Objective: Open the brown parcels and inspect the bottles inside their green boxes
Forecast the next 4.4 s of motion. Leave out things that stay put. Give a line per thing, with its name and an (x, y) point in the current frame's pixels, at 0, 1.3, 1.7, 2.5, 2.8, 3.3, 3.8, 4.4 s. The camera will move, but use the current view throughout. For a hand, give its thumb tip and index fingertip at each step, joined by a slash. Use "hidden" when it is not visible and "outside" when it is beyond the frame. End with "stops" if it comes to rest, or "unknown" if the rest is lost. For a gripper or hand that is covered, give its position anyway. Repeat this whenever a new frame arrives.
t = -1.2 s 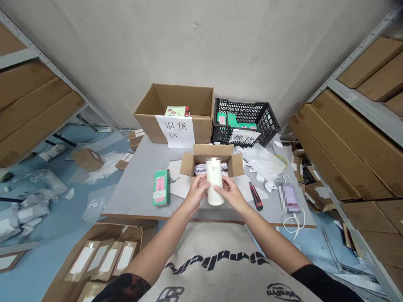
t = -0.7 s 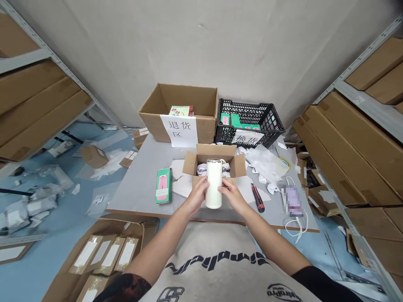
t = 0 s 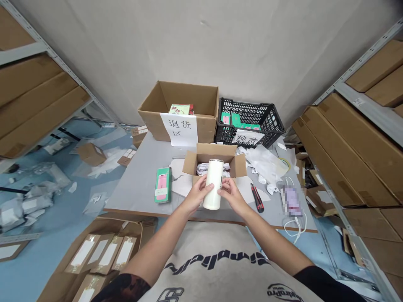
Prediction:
cream-white bottle: (213, 185) (217, 184) (215, 182) (215, 183) (217, 181) (219, 180) (222, 178) (214, 187)
left hand: (214, 184)/(213, 175) (213, 183)/(211, 174) (213, 182)/(212, 175) (217, 187)/(215, 179) (219, 184)/(216, 177) (222, 185)/(217, 176) (215, 180)/(216, 176) (170, 182)/(154, 177)
right hand: (218, 190)/(220, 183) (217, 189)/(218, 179) (219, 186)/(217, 181) (256, 184)/(258, 178) unknown

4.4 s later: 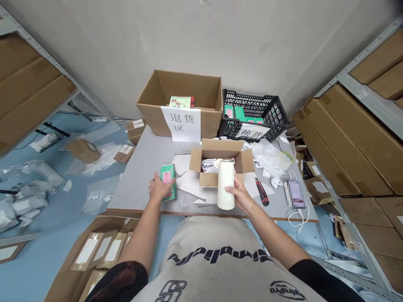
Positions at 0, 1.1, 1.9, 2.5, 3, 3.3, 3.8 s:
cream-white bottle: (226, 185) (198, 186) (196, 194) (190, 189) (189, 196) (190, 196) (195, 192)
green box with pink bottle picture: (168, 182) (179, 202) (174, 197) (176, 192) (175, 195) (173, 195) (177, 194)
left hand: (175, 179)/(158, 174) (177, 206)/(182, 188) (179, 199)/(181, 186) (178, 186)/(176, 175) (180, 195)/(180, 178) (168, 202)/(180, 184) (171, 201)/(182, 193)
right hand: (226, 189)/(225, 177) (194, 194)/(199, 178) (193, 202)/(195, 186) (186, 199)/(190, 178) (185, 208)/(187, 186) (186, 208)/(189, 188) (194, 198)/(196, 183)

